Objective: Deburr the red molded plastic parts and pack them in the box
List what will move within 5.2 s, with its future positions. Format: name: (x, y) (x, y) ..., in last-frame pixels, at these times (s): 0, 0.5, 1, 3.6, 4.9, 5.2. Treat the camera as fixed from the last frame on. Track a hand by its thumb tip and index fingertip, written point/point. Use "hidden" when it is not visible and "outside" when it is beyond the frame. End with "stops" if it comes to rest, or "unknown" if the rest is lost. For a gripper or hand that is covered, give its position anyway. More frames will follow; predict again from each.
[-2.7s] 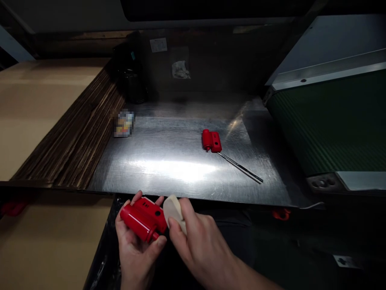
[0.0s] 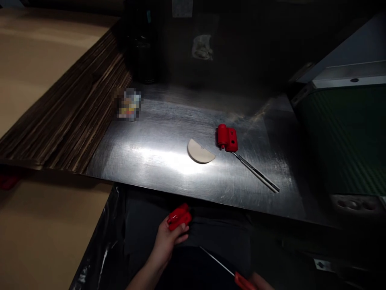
red molded plastic part: (179, 217) (178, 231) (173, 223) hidden hidden hidden
red molded plastic part: (227, 139) (227, 139) (227, 139) (215, 155) (213, 267) (214, 279)
slim metal deburring knife: (257, 172) (257, 172) (257, 172) hidden (220, 236) (212, 247)
orange air blow gun with metal nozzle: hidden (275, 266) outside hidden (306, 231) (306, 231)
left hand: (186, 221)/(181, 213) (170, 230)/(185, 225) (175, 224)/(172, 218) (149, 231)/(137, 194) outside/(219, 228) outside/(220, 237)

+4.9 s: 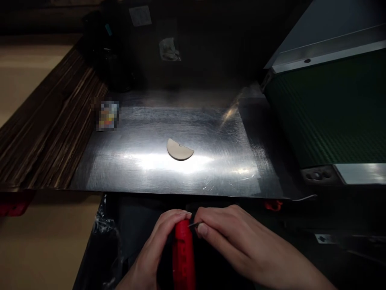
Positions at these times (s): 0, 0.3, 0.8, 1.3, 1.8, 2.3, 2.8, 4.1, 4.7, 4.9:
red molded plastic part: (183, 254) (181, 263) (181, 262) (182, 261) (184, 267) (183, 262) (179, 245) (153, 230) (151, 223) (151, 221)
beige half-round sponge pad: (179, 151) (179, 151) (179, 151) (179, 151) (179, 151) (179, 151) (179, 151) (179, 151) (175, 205) (172, 224)
slim metal deburring knife: (195, 225) (187, 236) (188, 238) (188, 239) (191, 247) (191, 242) (222, 190) hidden (222, 156) (222, 156)
left hand: (190, 281)/(185, 217) outside/(183, 225) outside/(182, 224) outside/(184, 224) outside/(187, 229) outside/(188, 224) (180, 262)/(181, 212) (133, 220)/(159, 208) (133, 215)/(151, 205) (134, 213)/(153, 205)
right hand: (194, 227)/(201, 245) (186, 237)/(200, 255) (186, 238)/(199, 251) (190, 240)/(204, 262) (190, 245)/(201, 269) (191, 240)/(209, 262) (205, 192)/(205, 199) (189, 151)/(192, 140) (169, 207)/(172, 204) (167, 230)/(168, 224)

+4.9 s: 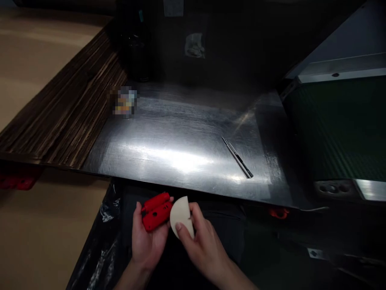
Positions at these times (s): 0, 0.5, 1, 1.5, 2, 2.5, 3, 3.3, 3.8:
beige half-round sponge pad: (181, 217) (168, 218) (175, 218) (185, 216) (180, 217) (176, 218) (176, 214) (177, 212) (171, 220)
left hand: (143, 201)/(163, 196) (146, 206)/(162, 200) (145, 205)/(157, 197) (159, 225)/(150, 199) (170, 227)/(147, 198) (168, 225)/(147, 197) (167, 222)/(148, 197) (166, 223)/(148, 197) (161, 223)/(145, 196)
right hand: (178, 222)/(178, 216) (171, 223)/(170, 215) (173, 228)/(174, 227) (182, 218)/(179, 213) (179, 223)/(179, 223) (178, 222)/(178, 221) stops

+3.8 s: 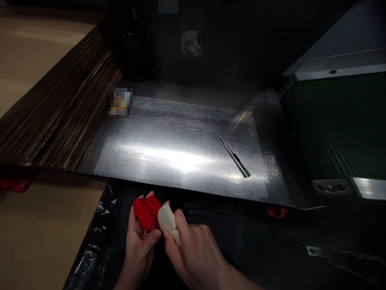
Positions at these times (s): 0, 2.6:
red molded plastic part: (147, 213) (175, 225)
beige half-round sponge pad: (168, 221) (198, 155)
orange air blow gun with metal nozzle: (277, 213) (246, 266)
left hand: (157, 225)/(141, 197) (164, 229)/(178, 219)
right hand: (170, 226)/(171, 222) (249, 269)/(250, 269)

